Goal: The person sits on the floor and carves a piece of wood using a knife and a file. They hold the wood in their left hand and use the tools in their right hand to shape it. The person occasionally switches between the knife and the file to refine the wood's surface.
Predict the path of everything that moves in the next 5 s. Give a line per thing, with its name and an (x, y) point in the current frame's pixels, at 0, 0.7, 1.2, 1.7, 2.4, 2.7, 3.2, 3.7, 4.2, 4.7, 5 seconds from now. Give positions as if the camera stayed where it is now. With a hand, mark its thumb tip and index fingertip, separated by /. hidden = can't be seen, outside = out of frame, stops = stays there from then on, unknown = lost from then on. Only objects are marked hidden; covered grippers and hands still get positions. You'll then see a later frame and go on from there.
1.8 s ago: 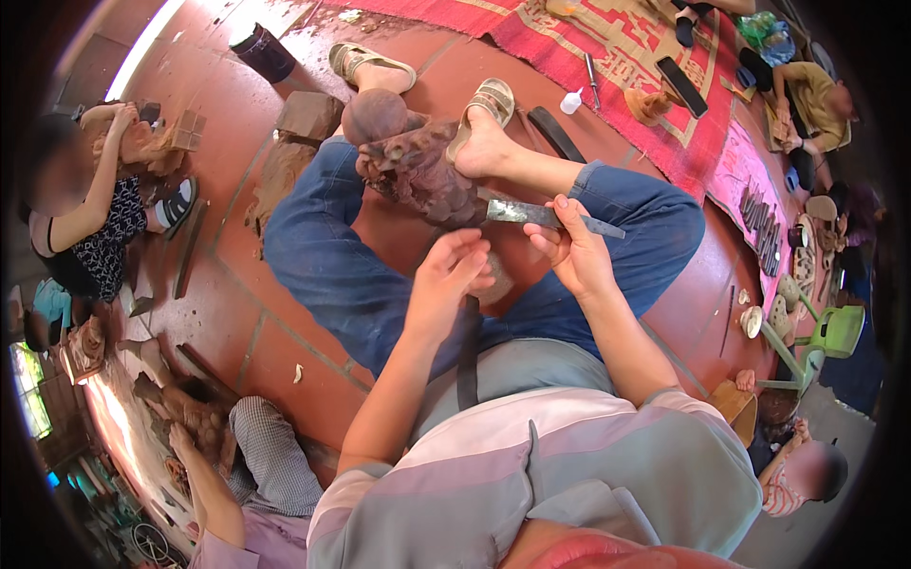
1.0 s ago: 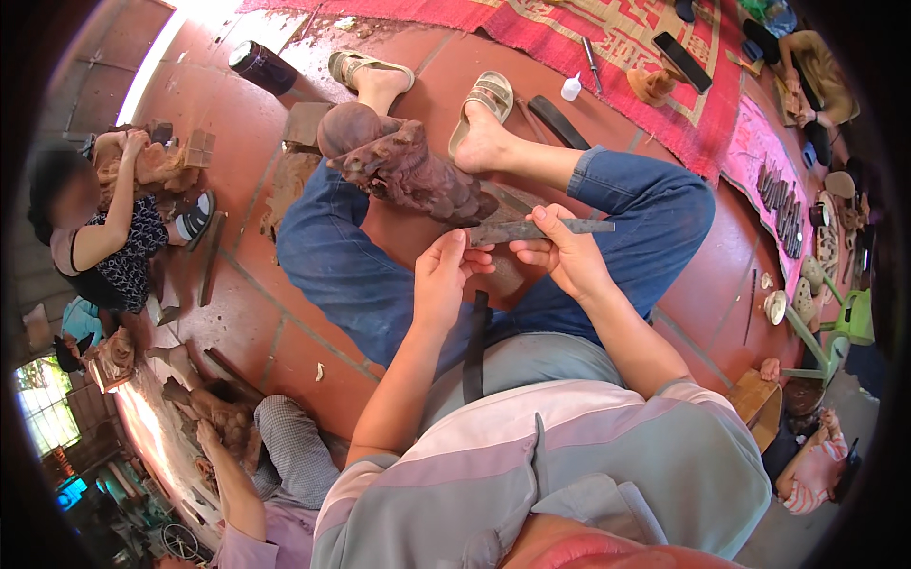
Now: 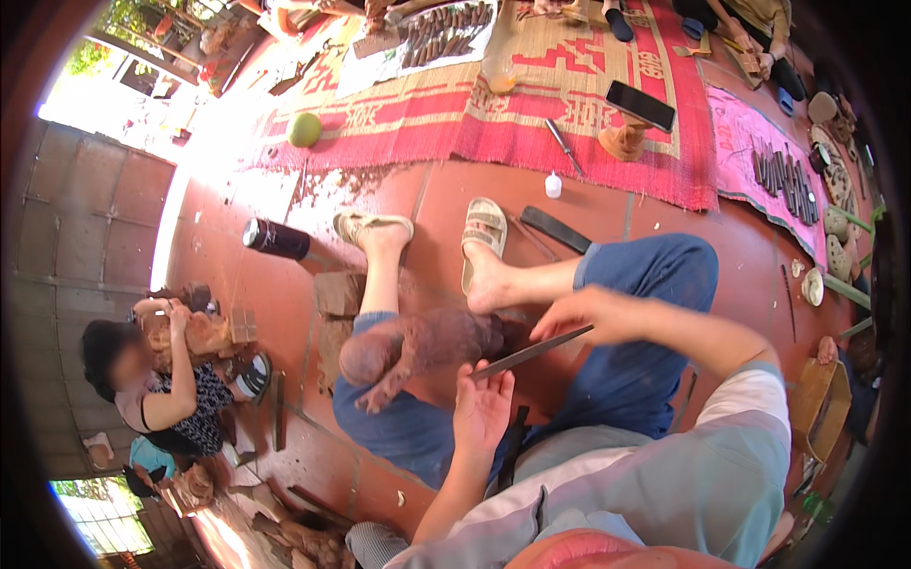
flat grey metal file: (531, 351) (463, 383) (468, 373) (440, 388) (357, 439) (395, 433) outside (188, 464) (392, 383) (377, 376) (380, 375)
carving knife with dark handle: (564, 147) (557, 131) (552, 114) (608, 361) (545, 367) (539, 397) (543, 461) (446, 448) (367, 380) stops
left hand: (463, 382)/(466, 367) (447, 382)/(458, 374) (469, 366)/(483, 354) (429, 382)/(455, 356) (344, 429)/(356, 406) (381, 429)/(401, 404) outside (196, 464)/(195, 445) (377, 375)/(381, 366) stops
right hand: (563, 344)/(542, 337) (561, 156)/(556, 154) (548, 107)/(540, 105) (599, 313)/(578, 316) (538, 327)/(516, 319) (523, 357)/(505, 347) (555, 457)/(525, 435) (465, 450)/(438, 423) (378, 379)/(370, 371) stops

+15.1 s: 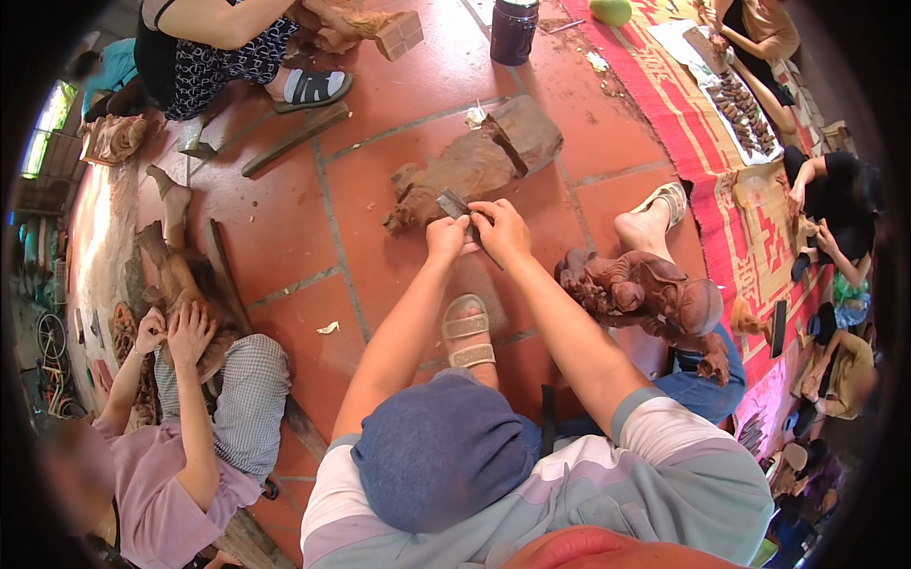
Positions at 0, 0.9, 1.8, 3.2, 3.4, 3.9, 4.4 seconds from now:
flat grey metal file: (470, 228) (468, 227) (471, 233) (467, 230) (463, 227) (427, 227) (432, 256)
carving knife with dark handle: (453, 208) (451, 211) (453, 213) (451, 215) (447, 212) (466, 213) (593, 362)
left hand: (464, 216)/(470, 223) (464, 217)/(470, 222) (466, 217)/(471, 225) (463, 221)/(473, 223) (462, 217)/(472, 221) (440, 227)/(446, 219) (439, 227)/(443, 185)
right hand: (476, 216)/(475, 209) (474, 218)/(471, 210) (476, 221)/(473, 213) (473, 226)/(469, 217) (469, 225)/(465, 217) (479, 237)/(478, 219) (594, 377)/(588, 344)

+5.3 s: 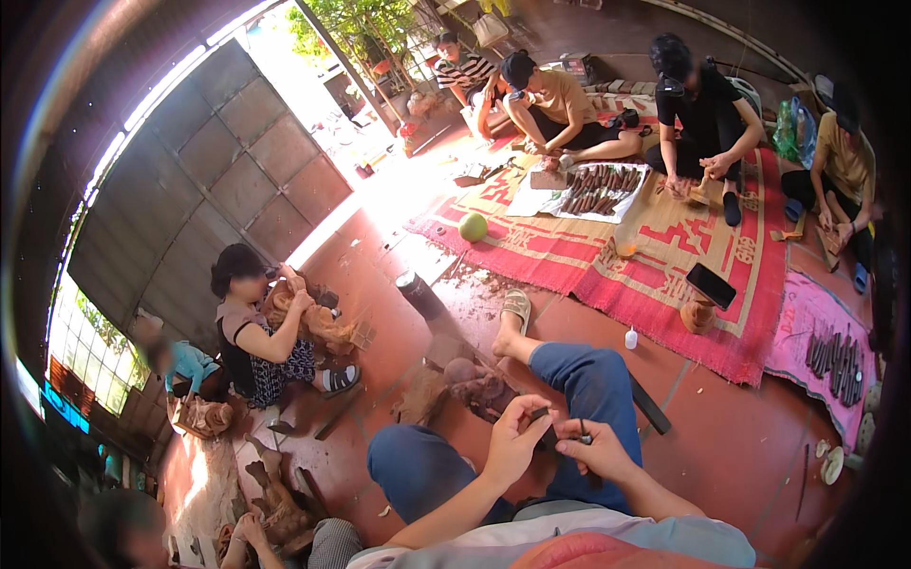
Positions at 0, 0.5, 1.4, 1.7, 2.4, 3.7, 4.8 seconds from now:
flat grey metal file: (541, 421) (546, 427) (556, 438) (548, 436) (547, 388) (565, 396) hidden
carving knife with dark handle: (585, 447) (581, 416) (597, 437) (600, 442) (616, 421) (590, 426) (602, 419)
left hand: (547, 419)/(543, 405) (536, 428)/(531, 423) (544, 438)/(549, 426) (540, 426)/(541, 415) (549, 383)/(568, 380) (583, 410)/(588, 387) (582, 386)/(586, 381)
right hand: (561, 442)/(556, 432) (567, 434)/(566, 428) (575, 451)/(577, 444) (578, 453)/(579, 446) (615, 400)/(601, 399) (581, 399)/(570, 378) (602, 391)/(587, 381)

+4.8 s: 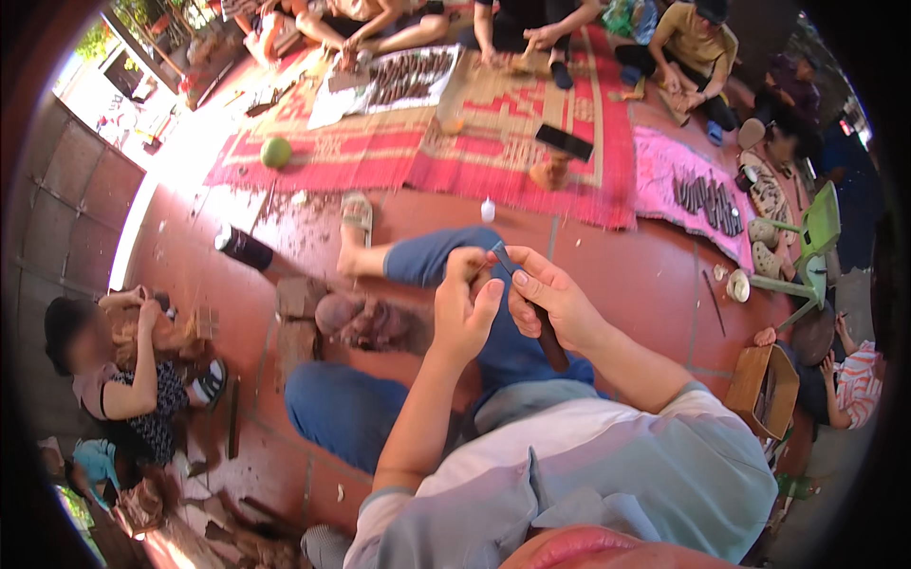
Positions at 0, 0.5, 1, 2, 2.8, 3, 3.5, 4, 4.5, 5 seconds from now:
flat grey metal file: hidden (472, 275) (476, 294) (473, 293) (473, 309) (478, 292) (480, 299) (480, 298) (487, 291) (481, 322)
carving knife with dark handle: (534, 303) (536, 292) (518, 311) (506, 305) (501, 312) (520, 307) (519, 315) (526, 316) (520, 320) (514, 322)
left hand: (492, 275)/(489, 268) (489, 271)/(489, 273) (526, 322)/(483, 293) (528, 319)/(477, 288) (526, 320)/(472, 305) (530, 318)/(480, 292) (528, 328)/(474, 291) (530, 329)/(480, 298) (531, 332)/(479, 288) (532, 342)/(477, 312)
right hand: (521, 272)/(493, 267) (526, 265)/(500, 250) (505, 298)/(478, 276) (502, 299)/(473, 272) (498, 306)/(469, 291) (508, 296)/(479, 276) (505, 304)/(478, 280) (509, 302)/(479, 282) (509, 307)/(476, 282) (507, 313)/(482, 296)

